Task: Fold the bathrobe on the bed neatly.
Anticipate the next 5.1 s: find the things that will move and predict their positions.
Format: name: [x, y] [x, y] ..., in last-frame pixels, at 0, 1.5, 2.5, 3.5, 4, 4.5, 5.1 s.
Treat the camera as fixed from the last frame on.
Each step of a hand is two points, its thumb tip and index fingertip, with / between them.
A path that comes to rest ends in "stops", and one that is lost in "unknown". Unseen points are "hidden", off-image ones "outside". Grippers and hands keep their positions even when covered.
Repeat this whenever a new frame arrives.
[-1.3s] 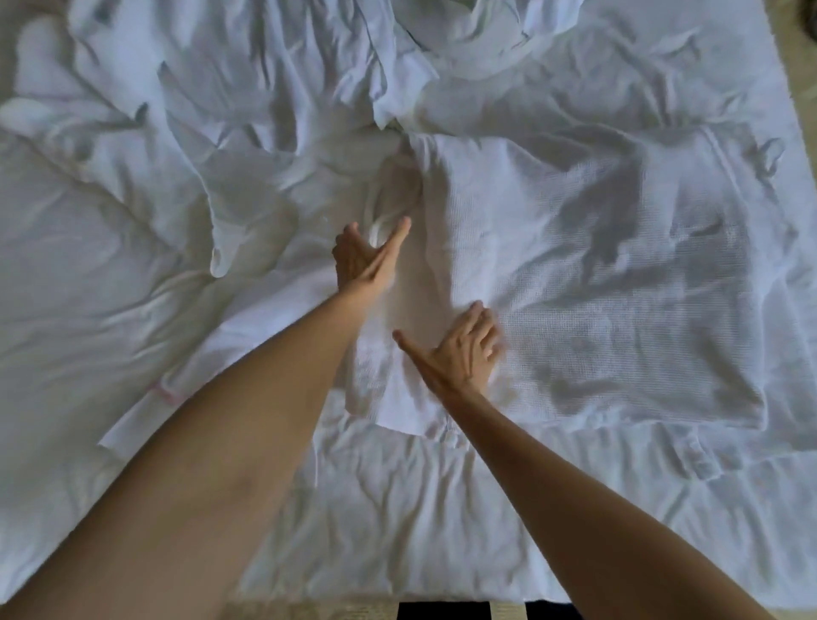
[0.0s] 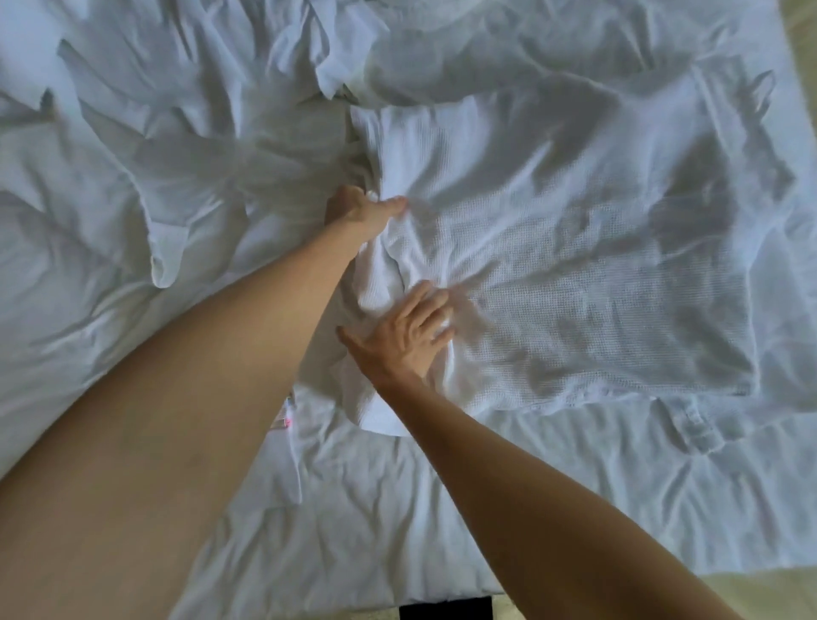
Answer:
white waffle bathrobe: [562, 249] [740, 256] [758, 227] [755, 354] [726, 349] [540, 442] outside
left hand: [411, 193]/[371, 206] outside/[792, 162] [712, 146]/[668, 112] [760, 352]/[600, 331] [719, 345]/[662, 329] [518, 475]/[471, 429] unknown
right hand: [343, 326]/[431, 284] outside outside outside [794, 349]/[761, 326] [605, 459]/[574, 413] unknown

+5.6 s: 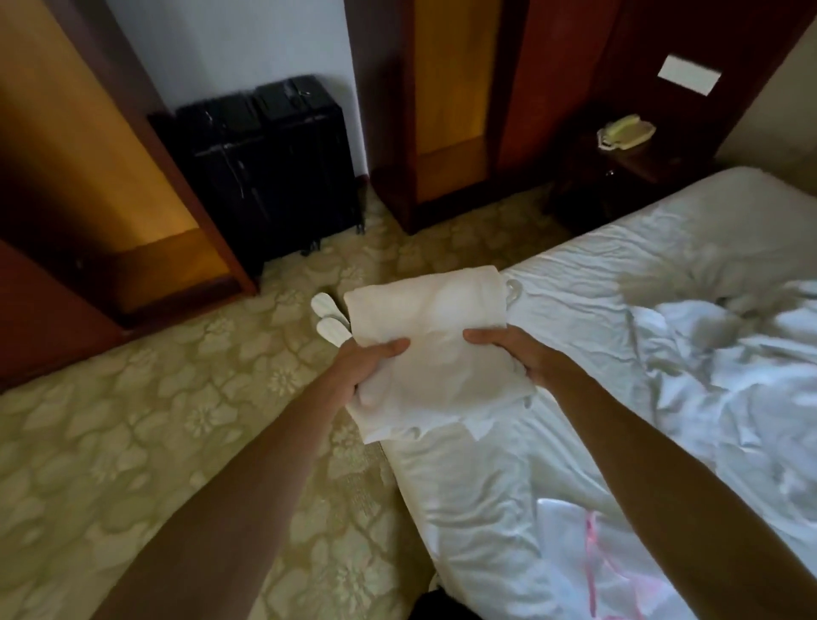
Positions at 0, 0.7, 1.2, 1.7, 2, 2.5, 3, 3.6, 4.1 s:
white waffle bathrobe: [434, 353] [442, 331] [444, 334] [444, 323] stops
white waffle bathrobe with blue logo: [721, 352] [721, 352] [721, 352] [721, 352] [721, 352] [725, 356] [712, 373] [673, 368] [635, 391]
left hand: [413, 340]/[393, 339] [426, 330]/[414, 338] [428, 329]/[393, 314] [565, 339]/[564, 310] [620, 394]/[635, 367] [672, 391]/[655, 389] [614, 423]/[597, 423] [568, 411]/[571, 398] [572, 383]/[560, 378]
right hand: [466, 335]/[466, 332] [448, 317]/[460, 323] [456, 318]/[471, 320] [607, 356]/[618, 359] [688, 431]/[708, 438] [696, 432]/[686, 441] [637, 465]/[636, 480] [641, 404]/[643, 412] [636, 341]/[647, 331]

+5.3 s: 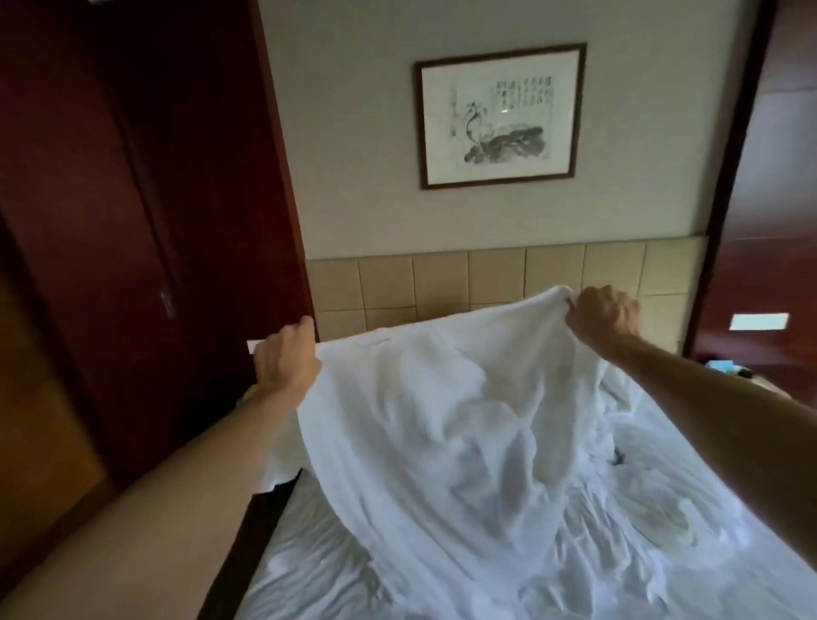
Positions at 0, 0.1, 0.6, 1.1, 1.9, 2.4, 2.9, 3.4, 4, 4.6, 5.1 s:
white waffle bathrobe with blue logo: [453, 447] [461, 410] [498, 455] outside outside outside outside outside outside outside outside
left hand: [303, 356]/[307, 341] [294, 301]/[296, 288] [307, 276]/[302, 264] outside outside outside outside outside outside outside outside
right hand: [580, 308]/[588, 315] [602, 249]/[611, 260] [661, 213]/[681, 228] outside outside outside unknown

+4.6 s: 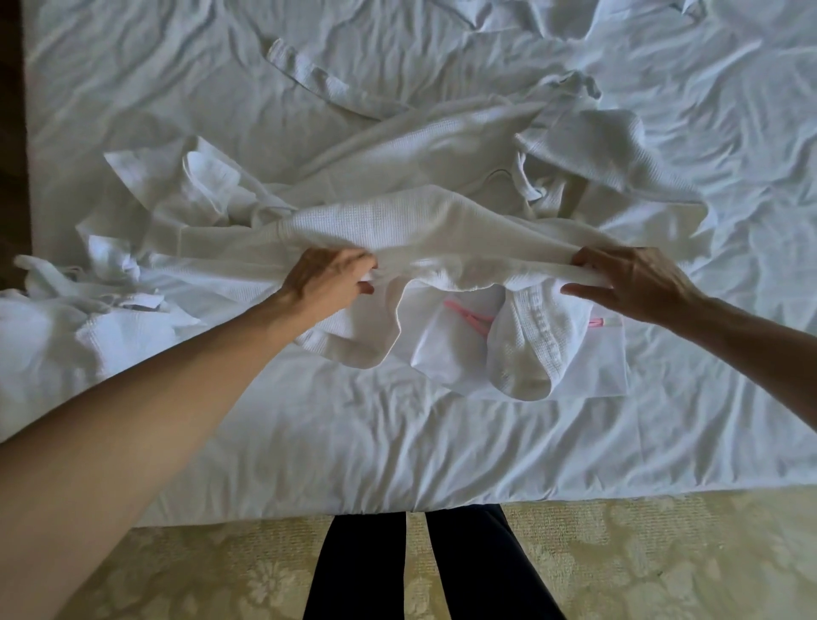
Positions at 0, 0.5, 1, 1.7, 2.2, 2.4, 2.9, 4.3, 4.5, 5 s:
white waffle bathrobe with blue logo: [440, 230] [476, 170] hidden hidden hidden hidden hidden [488, 159] [481, 193] [470, 199]
left hand: [371, 294]/[364, 272] [258, 128]/[224, 138] unknown
right hand: [570, 290]/[581, 266] [804, 6]/outside unknown

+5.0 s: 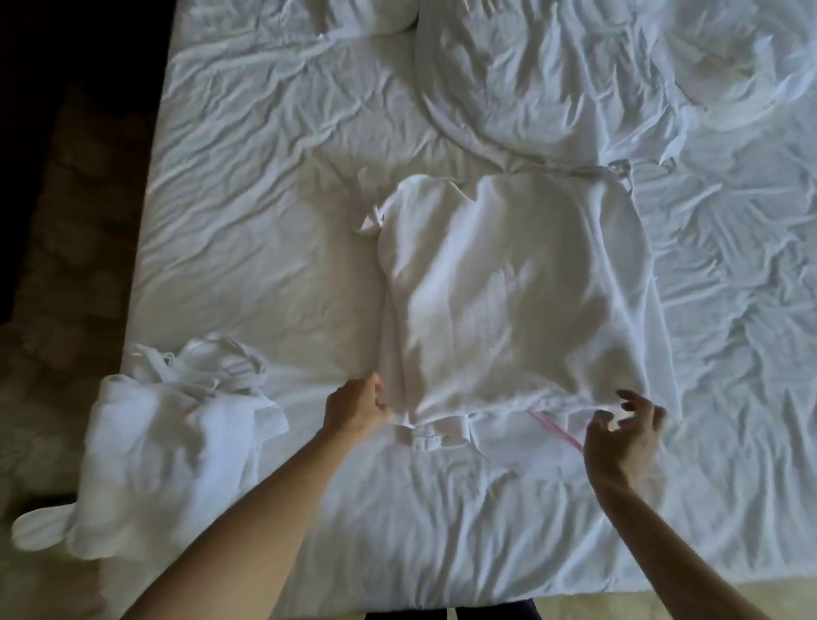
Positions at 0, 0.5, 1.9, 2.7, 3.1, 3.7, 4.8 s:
white waffle bathrobe with blue logo: [517, 300] [511, 294] [637, 284] [614, 271] [674, 333] [665, 377] [627, 383]
left hand: [386, 405]/[382, 392] [413, 264]/[400, 285] [678, 256]/[658, 247] [558, 227]/[543, 208] [620, 337]/[614, 336] [620, 378]/[597, 380] [581, 380]/[540, 372]
right hand: [609, 421]/[616, 397] [370, 359]/[429, 331] [690, 262]/[667, 268] [635, 201]/[636, 185] [732, 341]/[731, 314] [738, 413]/[711, 391] [676, 362]/[651, 357]

